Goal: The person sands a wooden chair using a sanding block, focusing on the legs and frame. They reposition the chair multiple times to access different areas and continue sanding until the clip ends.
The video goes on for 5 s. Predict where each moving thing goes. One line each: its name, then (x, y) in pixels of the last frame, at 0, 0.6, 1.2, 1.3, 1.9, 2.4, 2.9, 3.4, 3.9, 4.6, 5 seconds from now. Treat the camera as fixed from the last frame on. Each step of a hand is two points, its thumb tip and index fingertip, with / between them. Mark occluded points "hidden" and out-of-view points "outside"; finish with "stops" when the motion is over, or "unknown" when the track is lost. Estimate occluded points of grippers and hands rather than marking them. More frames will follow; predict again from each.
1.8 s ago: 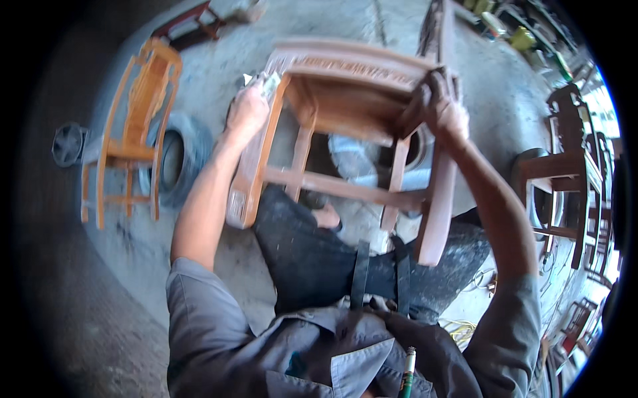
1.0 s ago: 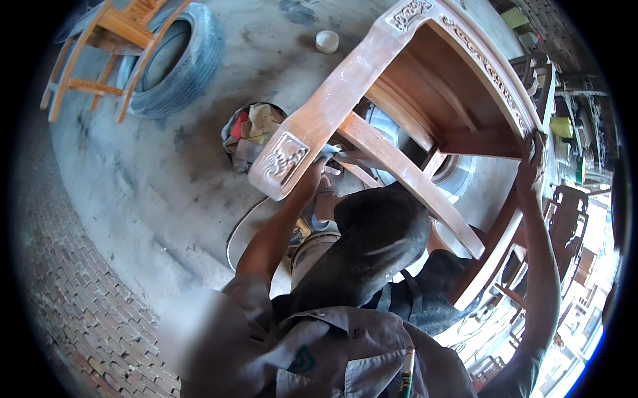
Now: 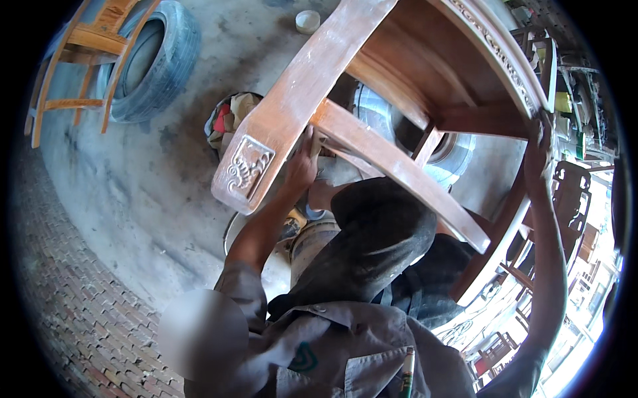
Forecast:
carved reddish wooden chair: (409, 104) (410, 105) (406, 109) (408, 107) (406, 104) (401, 102) (409, 90) (412, 87) (411, 88) (412, 89) (416, 87)
folded sandpaper pad: hidden hidden hidden hidden hidden hidden (311, 109) (337, 76) (339, 77) (332, 89) hidden
left hand: (313, 151)/(307, 130) (308, 159)/(306, 143) (320, 155)/(316, 143) (321, 155)/(317, 144) (281, 169)/(279, 151) (292, 160)/(291, 142) (315, 116)/(316, 95) (333, 90)/(330, 72) (339, 91)/(339, 72) (330, 98)/(328, 81) (297, 136)/(297, 121)
right hand: (535, 122)/(541, 108) (537, 124)/(543, 110) (540, 124)/(543, 111) (539, 124)/(543, 110) (536, 125)/(540, 110) (536, 129)/(539, 112) (530, 134)/(538, 117) (536, 137)/(541, 119) stops

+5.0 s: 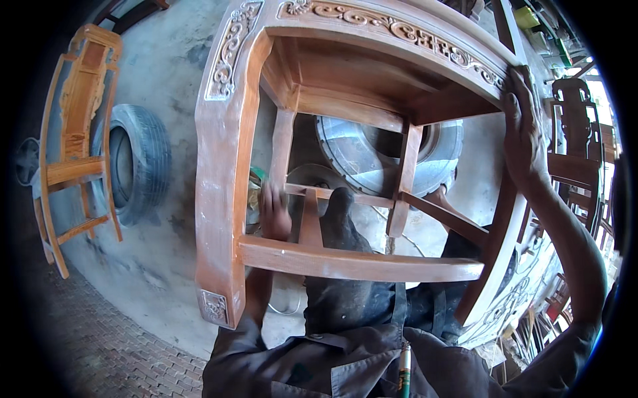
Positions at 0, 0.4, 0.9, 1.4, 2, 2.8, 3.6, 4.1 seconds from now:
carved reddish wooden chair: (354, 114) (351, 126) (359, 128) (406, 198) (455, 263) (455, 263) (389, 146) (374, 134)
folded sandpaper pad: hidden hidden hidden (187, 277) (374, 317) (391, 247) hidden hidden
left hand: (282, 191)/(276, 178) (284, 211)/(275, 197) (292, 208)/(284, 192) (191, 285)/(177, 271) (355, 314)/(358, 296) outside (246, 63)/(158, 7) (243, 57)/(170, 19)
right hand: (511, 101)/(508, 75) (510, 89)/(510, 62) (517, 95)/(510, 69) (478, 143)/(493, 105) (394, 321)/(383, 289) (387, 279)/(390, 254) (384, 224)/(392, 203) (375, 220)/(375, 215)

